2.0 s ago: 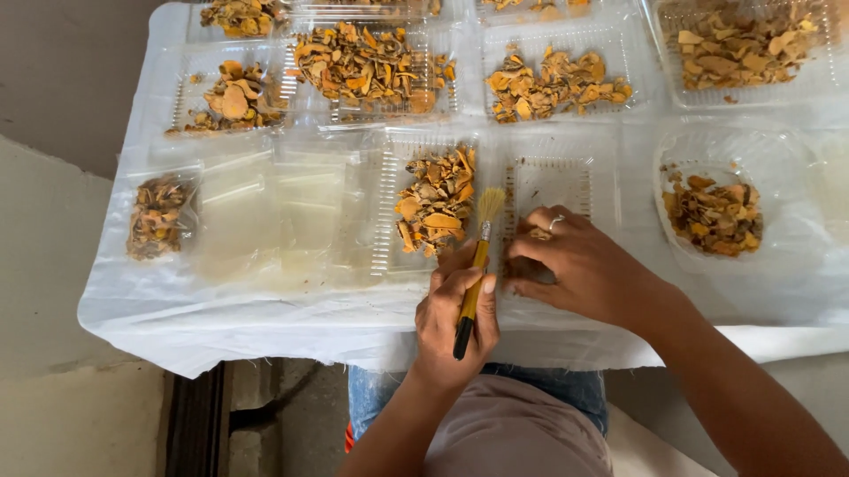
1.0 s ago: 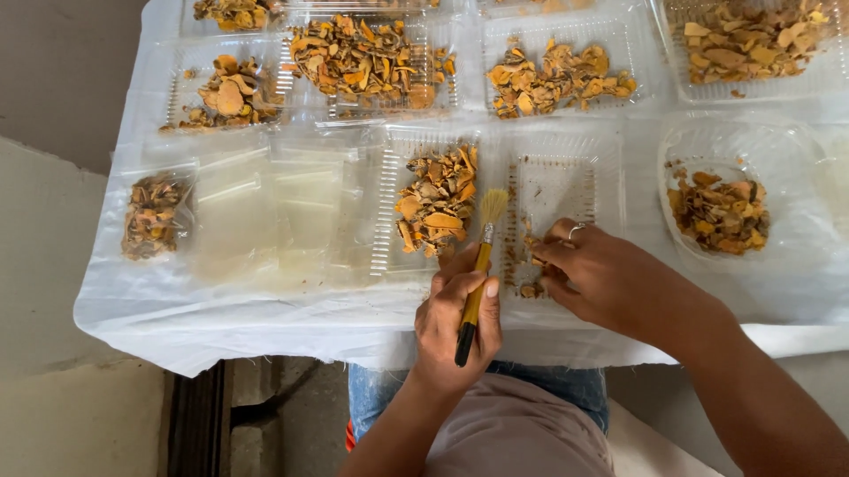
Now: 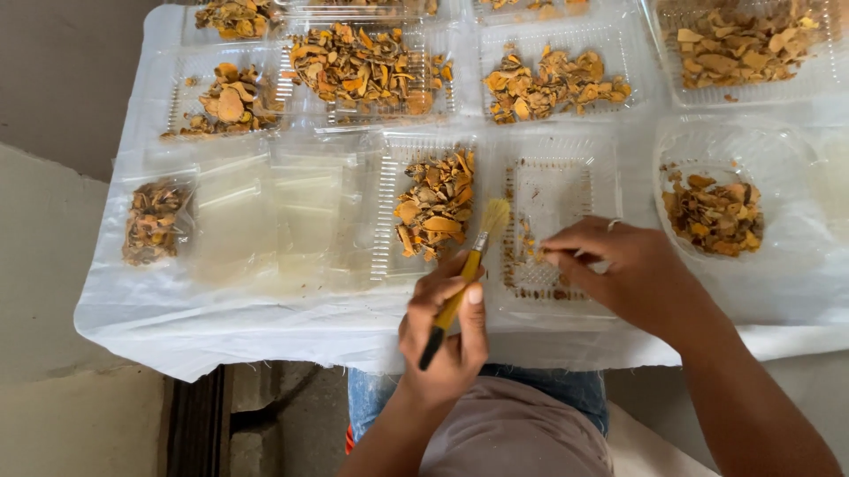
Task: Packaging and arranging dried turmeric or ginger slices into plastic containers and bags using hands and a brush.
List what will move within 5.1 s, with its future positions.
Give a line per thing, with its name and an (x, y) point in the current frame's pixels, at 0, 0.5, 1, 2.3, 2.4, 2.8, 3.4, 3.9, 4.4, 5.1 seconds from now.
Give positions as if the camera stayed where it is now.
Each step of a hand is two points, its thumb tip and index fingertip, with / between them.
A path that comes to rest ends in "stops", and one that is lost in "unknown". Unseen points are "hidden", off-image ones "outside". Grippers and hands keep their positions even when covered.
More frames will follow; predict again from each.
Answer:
yellow-handled brush: (464, 281) (491, 308) (516, 290) (444, 274) (443, 273) (445, 271) (448, 270) stops
pinch of dried turmeric slices: (545, 254) (589, 227) (585, 221) hidden hidden hidden hidden hidden hidden hidden
pinch of small dried turmeric bits: hidden hidden hidden (532, 247) (532, 247) (535, 253) (538, 260) (539, 263) (535, 270) (545, 259)
left hand: (478, 292)/(461, 285) (500, 318)/(481, 305) (515, 311)/(501, 297) (452, 291)/(433, 276) (450, 290)/(431, 276) (452, 288)/(432, 274) (454, 281)/(435, 271) (457, 286)/(438, 272) stops
right hand: (556, 260)/(546, 245) (609, 234)/(612, 214) (602, 237)/(604, 220) (555, 254)/(521, 226) (550, 246)/(517, 209) (544, 274)/(522, 247) (545, 263)/(535, 257) (552, 289)/(528, 258) (549, 284)/(523, 265) (532, 285)/(541, 291)

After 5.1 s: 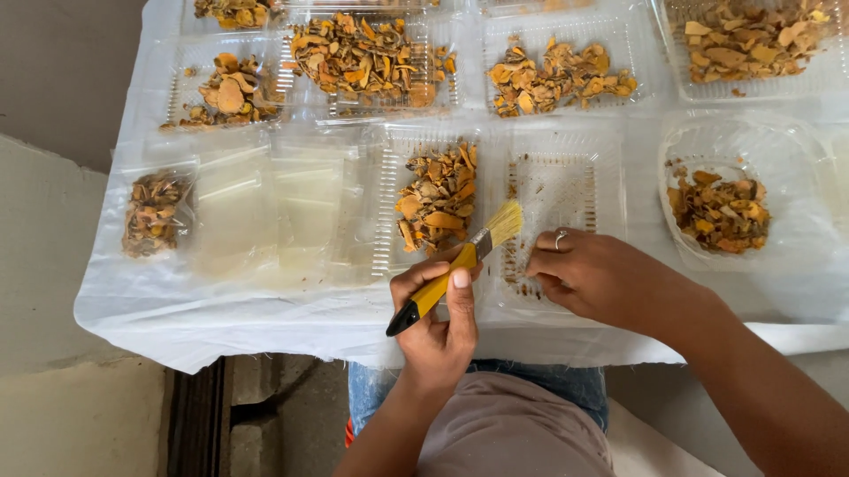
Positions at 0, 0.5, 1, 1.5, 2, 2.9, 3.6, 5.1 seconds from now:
yellow-handled brush: (456, 266) (450, 273) (495, 295) (465, 278) (470, 270) (465, 269) (464, 271) (440, 314)
pinch of small dried turmeric bits: (548, 255) (556, 246) (589, 227) hidden hidden hidden hidden hidden
left hand: (464, 281)/(445, 269) (456, 290)/(436, 275) (500, 309)/(481, 296) (475, 292)/(456, 279) (476, 283)/(458, 269) (470, 281)/(452, 269) (463, 277)/(446, 271) (461, 333)/(460, 302)
right hand: (535, 281)/(544, 287) (565, 250)/(558, 241) (599, 233)/(599, 216) (762, 198)/(755, 176) (564, 300)/(546, 242) (524, 292)/(526, 272) (539, 292)/(529, 291) (683, 289)/(656, 245)

